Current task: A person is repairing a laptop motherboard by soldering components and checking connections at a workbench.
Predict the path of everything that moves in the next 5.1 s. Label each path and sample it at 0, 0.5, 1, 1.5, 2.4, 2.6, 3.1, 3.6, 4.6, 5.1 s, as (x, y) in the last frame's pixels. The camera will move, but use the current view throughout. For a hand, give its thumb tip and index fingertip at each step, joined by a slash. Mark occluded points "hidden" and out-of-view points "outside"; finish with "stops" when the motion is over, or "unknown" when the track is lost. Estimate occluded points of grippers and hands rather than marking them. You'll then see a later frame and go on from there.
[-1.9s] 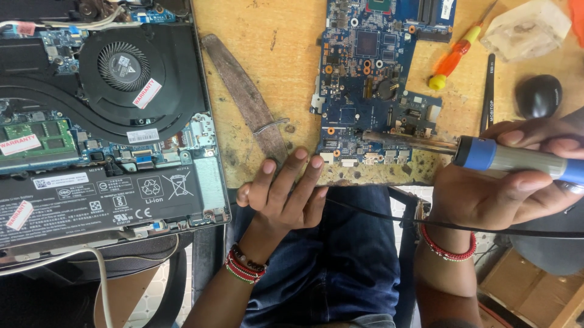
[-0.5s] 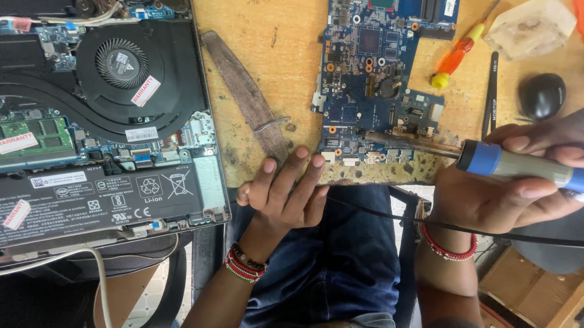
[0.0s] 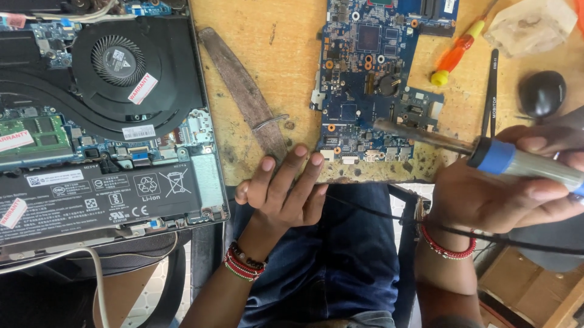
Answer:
blue and grey soldering iron: (493, 156) (476, 183) (474, 184) (464, 189) (510, 146) (513, 114) (488, 145) (480, 147) (478, 153) (492, 146)
right hand: (556, 196)/(577, 169) (537, 237)/(522, 195) (508, 180)/(526, 224) (517, 240)/(548, 206) (516, 174)/(572, 214) (543, 160)/outside (555, 185)/(558, 166) (549, 184)/(523, 159) (548, 191)/(522, 160) (549, 199)/(549, 156)

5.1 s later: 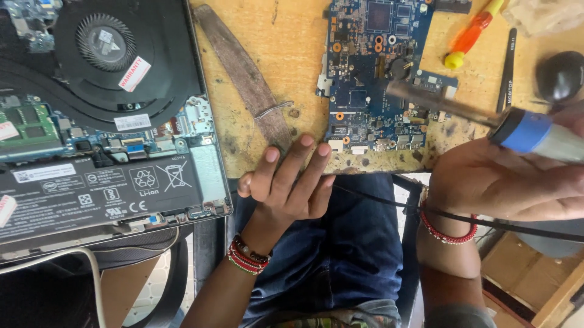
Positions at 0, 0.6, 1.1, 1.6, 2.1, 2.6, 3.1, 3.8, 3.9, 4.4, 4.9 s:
blue and grey soldering iron: (522, 131) (507, 149) (505, 147) (507, 145) (504, 147) (505, 147) (504, 147) (509, 146) (512, 146) (502, 143) (498, 142)
right hand: outside (567, 129)/outside (571, 133)/outside outside (561, 128)/outside outside (550, 128)/outside (581, 154)/outside (571, 133)/outside (558, 126)/outside (549, 125)/outside

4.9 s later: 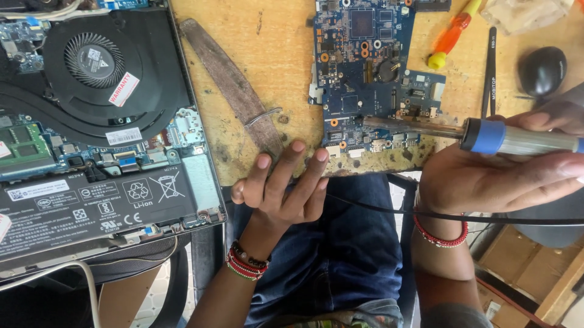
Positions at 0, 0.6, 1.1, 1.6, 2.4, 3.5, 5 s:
right hand: (533, 117)/(569, 164) (569, 173)/outside (522, 115)/(561, 162) (541, 115)/(562, 169) (544, 117)/(567, 166) (546, 119)/(568, 162) (544, 118)/(561, 169)

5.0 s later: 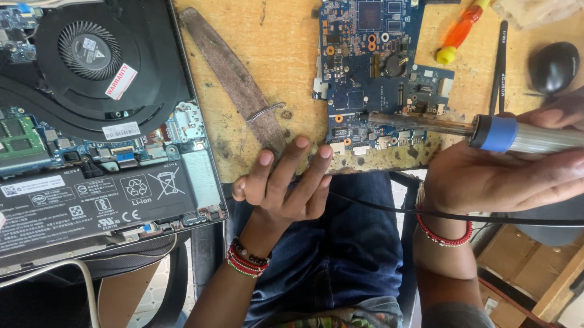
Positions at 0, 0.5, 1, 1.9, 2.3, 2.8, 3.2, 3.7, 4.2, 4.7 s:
right hand: (556, 116)/(577, 169) (547, 117)/(579, 166) (574, 156)/outside (545, 112)/(580, 160) (536, 109)/(578, 159) (571, 145)/outside (578, 158)/outside (565, 144)/outside (579, 159)/(579, 126) (576, 169)/(579, 132)

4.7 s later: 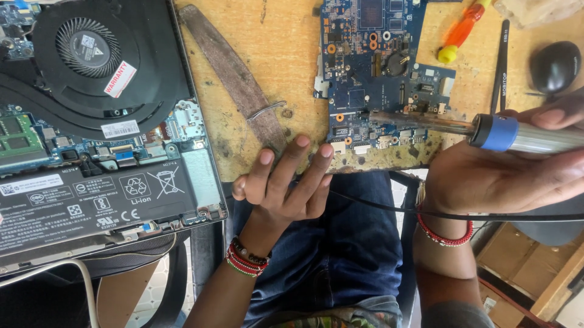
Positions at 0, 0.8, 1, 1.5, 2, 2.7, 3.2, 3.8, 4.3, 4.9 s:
right hand: (579, 168)/(582, 131) (577, 168)/outside (583, 174)/(579, 134) outside/(583, 132) outside/(544, 147) outside/(564, 134) (568, 162)/outside outside/(567, 142) (581, 168)/(574, 138) outside/(543, 145)

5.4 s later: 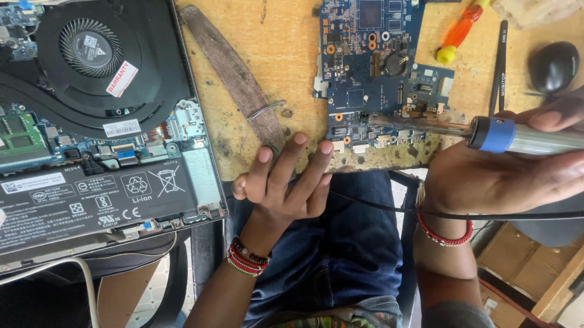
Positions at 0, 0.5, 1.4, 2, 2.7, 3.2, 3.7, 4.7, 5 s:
right hand: (583, 166)/(542, 147) (583, 167)/(551, 141) outside/(561, 144) outside/(581, 133) outside/(554, 150) outside/(563, 143) outside/(558, 143) stops

